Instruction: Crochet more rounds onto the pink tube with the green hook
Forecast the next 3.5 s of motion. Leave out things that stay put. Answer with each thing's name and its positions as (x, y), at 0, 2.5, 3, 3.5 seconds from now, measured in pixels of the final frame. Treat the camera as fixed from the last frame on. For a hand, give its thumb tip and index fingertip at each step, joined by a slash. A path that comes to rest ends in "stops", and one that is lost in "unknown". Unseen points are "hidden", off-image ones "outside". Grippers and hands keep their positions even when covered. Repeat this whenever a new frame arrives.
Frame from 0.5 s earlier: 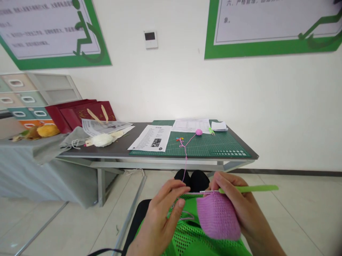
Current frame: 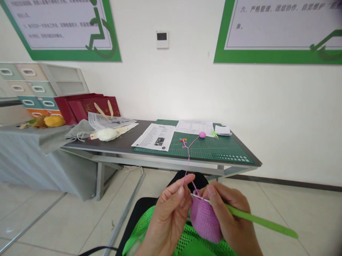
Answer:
green crochet hook: (243, 215) outside outside (249, 253)
pink crocheted tube: (206, 219) (207, 245) stops
right hand: (205, 185)/(207, 211) (213, 214)/(205, 235) (217, 212)/(208, 235) (215, 210)/(206, 235)

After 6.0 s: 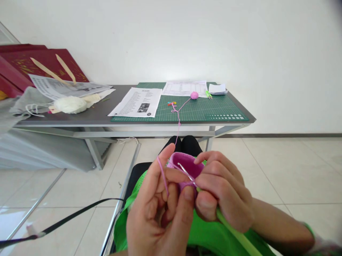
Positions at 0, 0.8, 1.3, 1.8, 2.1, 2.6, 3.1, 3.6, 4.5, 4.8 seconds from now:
green crochet hook: (224, 221) (242, 227) (246, 234) (251, 227) (228, 212) (265, 238) (274, 238) (264, 233) (271, 231) (277, 230)
pink crocheted tube: (185, 173) (204, 204) (217, 218) (208, 205) (194, 176) (209, 214) (219, 221) (216, 218) (219, 210) (222, 217)
left hand: (190, 182)/(169, 150) (214, 194)/(194, 155) (223, 209)/(210, 169) (210, 191)/(193, 153) (196, 174)/(175, 145) (212, 197)/(198, 156) (220, 204)/(210, 163) (229, 209)/(217, 167) (222, 195)/(195, 143) (220, 197)/(209, 154)
right hand: (201, 197)/(196, 203) (235, 229)/(211, 214) unknown

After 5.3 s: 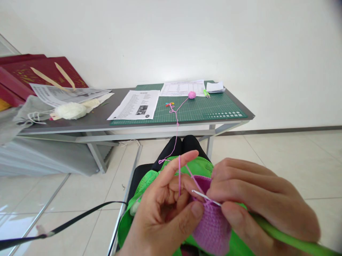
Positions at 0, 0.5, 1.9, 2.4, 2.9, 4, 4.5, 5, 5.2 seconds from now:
green crochet hook: (262, 223) (277, 225) (255, 237) hidden hidden hidden (253, 219) (240, 218) (251, 223)
pink crocheted tube: (211, 219) (215, 225) (218, 230) (212, 206) (197, 198) (219, 221) (213, 209) (202, 185) (208, 201)
left hand: (210, 199)/(198, 153) (212, 203)/(206, 160) (219, 213)/(210, 160) (211, 204)/(204, 157) (194, 183)/(177, 147) (214, 197)/(206, 159) (216, 193)/(201, 154) (205, 183)/(190, 151) (211, 192)/(202, 156)
right hand: (214, 198)/(211, 209) (242, 217)/(227, 226) (227, 245)/(229, 241) (213, 228)/(218, 225) unknown

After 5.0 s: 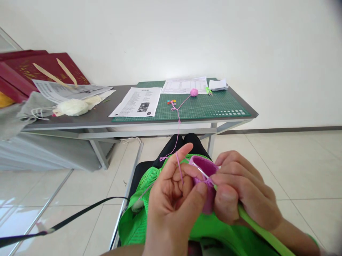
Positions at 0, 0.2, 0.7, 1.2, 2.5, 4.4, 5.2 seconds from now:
green crochet hook: (243, 215) (255, 221) (260, 225) (265, 230) (288, 238) (271, 232) (271, 223)
pink crocheted tube: (204, 181) (210, 198) (224, 218) (224, 212) (222, 216) (206, 198) (220, 213)
left hand: (207, 179)/(192, 148) (214, 189)/(205, 153) (226, 205)/(217, 161) (234, 207)/(222, 162) (217, 194)/(199, 139) (206, 183)/(189, 141) (219, 194)/(208, 151)
right hand: (221, 182)/(212, 198) (223, 186)/(219, 206) unknown

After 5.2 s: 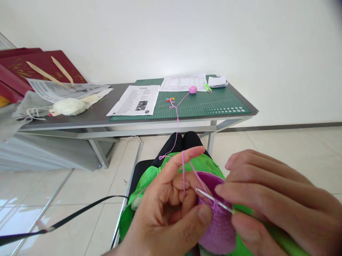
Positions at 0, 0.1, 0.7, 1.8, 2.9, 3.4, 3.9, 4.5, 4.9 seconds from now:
green crochet hook: (273, 231) (263, 229) (236, 211) (235, 213) (276, 224) (264, 218) (258, 236) (281, 228) (287, 228)
pink crocheted tube: (217, 217) (214, 220) (196, 175) (190, 177) (209, 209) (208, 202) (212, 202) (217, 224) (215, 223)
left hand: (216, 196)/(205, 151) (216, 199)/(204, 150) (203, 173)/(174, 139) (200, 176)/(180, 138) (219, 207)/(209, 157) (221, 192)/(197, 138) (234, 209)/(180, 126) (224, 202)/(184, 133) (235, 205)/(195, 137)

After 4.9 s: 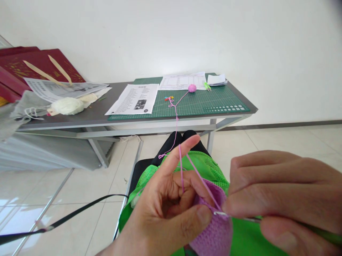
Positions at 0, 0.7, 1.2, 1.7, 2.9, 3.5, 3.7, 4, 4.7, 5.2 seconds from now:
green crochet hook: (283, 224) (246, 223) (252, 229) (278, 230) (240, 213) (257, 223) (277, 229) (293, 224) (263, 220) (251, 216)
pink crocheted tube: (213, 220) (187, 171) (198, 194) (205, 201) (203, 182) (206, 209) (210, 214) (211, 214) (208, 200) (209, 199)
left hand: (232, 202)/(194, 135) (199, 176)/(166, 134) (198, 181)/(174, 132) (206, 181)/(183, 133) (207, 172)/(176, 135) (211, 190)/(193, 145) (215, 197)/(198, 147) (219, 201)/(205, 151) (214, 191)/(195, 137) (213, 191)/(160, 126)

